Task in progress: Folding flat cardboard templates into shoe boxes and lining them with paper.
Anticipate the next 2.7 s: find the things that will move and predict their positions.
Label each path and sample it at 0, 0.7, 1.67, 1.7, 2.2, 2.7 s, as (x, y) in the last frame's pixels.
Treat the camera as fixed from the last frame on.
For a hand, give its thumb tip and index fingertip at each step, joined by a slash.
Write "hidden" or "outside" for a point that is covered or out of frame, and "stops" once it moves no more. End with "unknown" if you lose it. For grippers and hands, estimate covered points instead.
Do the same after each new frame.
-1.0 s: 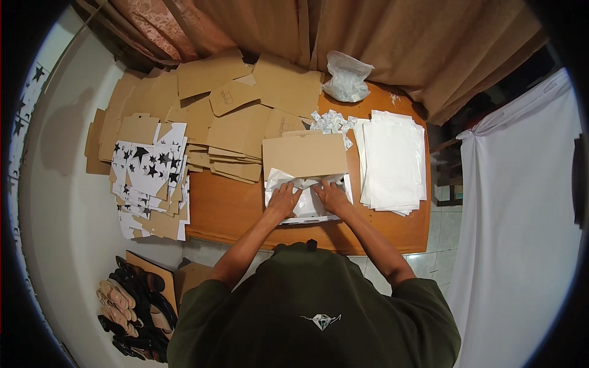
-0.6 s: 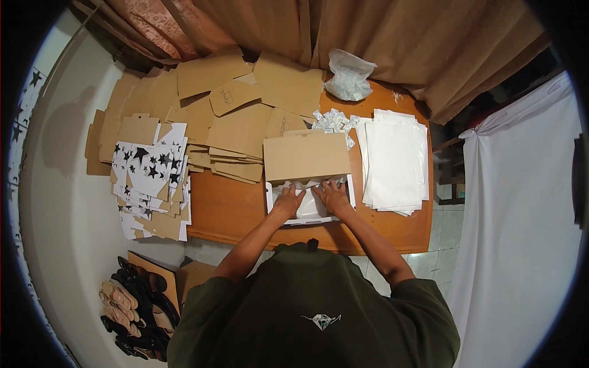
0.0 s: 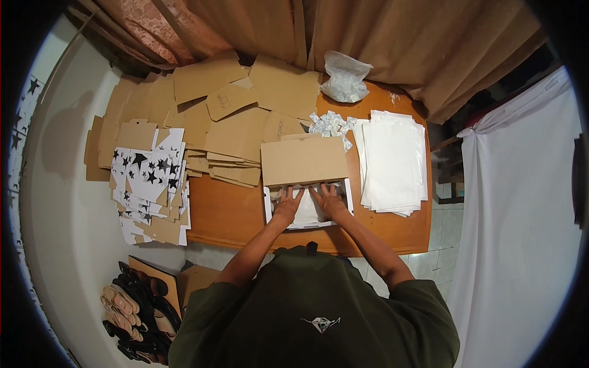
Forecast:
left hand: (284, 215)/(302, 189) (284, 211)/(295, 191) (327, 129)/(324, 124) (327, 129)/(324, 126) (326, 138)/(323, 135) (331, 123)/(329, 119)
right hand: (324, 205)/(310, 187) (326, 203)/(313, 185) (343, 134)/(340, 127) (342, 133)/(339, 126) (330, 143)/(332, 134) (333, 124)/(336, 122)

